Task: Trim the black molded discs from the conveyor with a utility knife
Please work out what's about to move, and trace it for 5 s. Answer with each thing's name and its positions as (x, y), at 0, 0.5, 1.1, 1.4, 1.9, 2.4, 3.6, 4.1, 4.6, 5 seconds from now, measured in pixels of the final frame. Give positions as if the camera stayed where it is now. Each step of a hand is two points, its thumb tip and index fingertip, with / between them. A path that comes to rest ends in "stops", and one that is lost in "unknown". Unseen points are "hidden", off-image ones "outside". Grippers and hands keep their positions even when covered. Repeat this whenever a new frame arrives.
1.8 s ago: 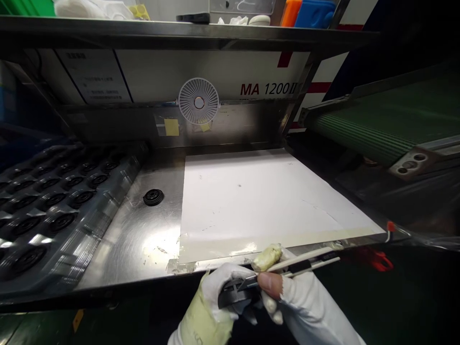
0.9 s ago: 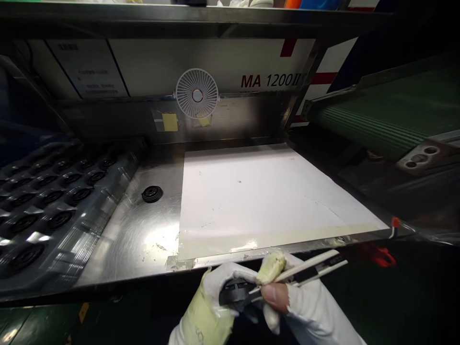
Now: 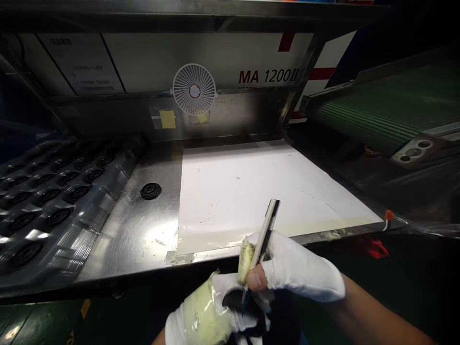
black molded disc: (242, 307) (238, 303) (219, 259) (216, 262) (217, 270) stops
utility knife: (262, 245) (284, 244) (294, 243) (292, 244) (274, 251) (274, 254) (276, 254) (272, 251) (273, 256) (276, 252)
left hand: (245, 283)/(254, 292) (252, 307)/(258, 296) (208, 238)/(237, 243) (203, 236)/(232, 242) (204, 238)/(240, 261) (205, 242)/(239, 265) (208, 242)/(239, 280) (212, 240)/(238, 279) (211, 240)/(237, 284) (208, 238)/(238, 283)
right hand: (247, 284)/(248, 279) (270, 265)/(264, 267) (269, 241)/(275, 269) (258, 248)/(254, 247) (237, 249)/(240, 280) (236, 253)/(240, 286) (233, 256)/(242, 289) (231, 255)/(239, 287) (231, 257)/(238, 288) (235, 254)/(242, 281)

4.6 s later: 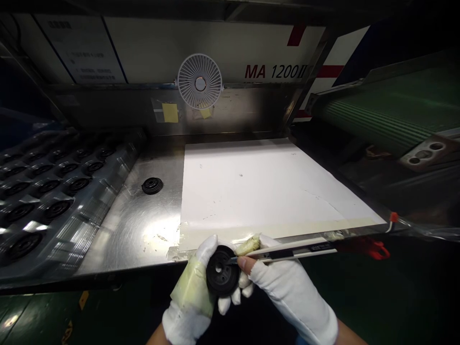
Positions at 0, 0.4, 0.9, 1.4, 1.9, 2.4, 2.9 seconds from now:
black molded disc: (223, 270) (223, 270) (223, 272) (225, 275) (225, 274) (224, 268) (220, 258)
left hand: (216, 237)/(243, 282) (214, 235)/(245, 282) (214, 236)/(250, 281) (215, 238)/(255, 286) (213, 238)/(252, 285) (212, 235)/(248, 255) (233, 258)/(234, 248)
right hand: (239, 255)/(244, 287) (242, 252)/(248, 280) (242, 254)/(243, 279) (241, 255)/(249, 290) (245, 254)/(246, 284) (249, 252)/(250, 274) (253, 251)/(262, 280)

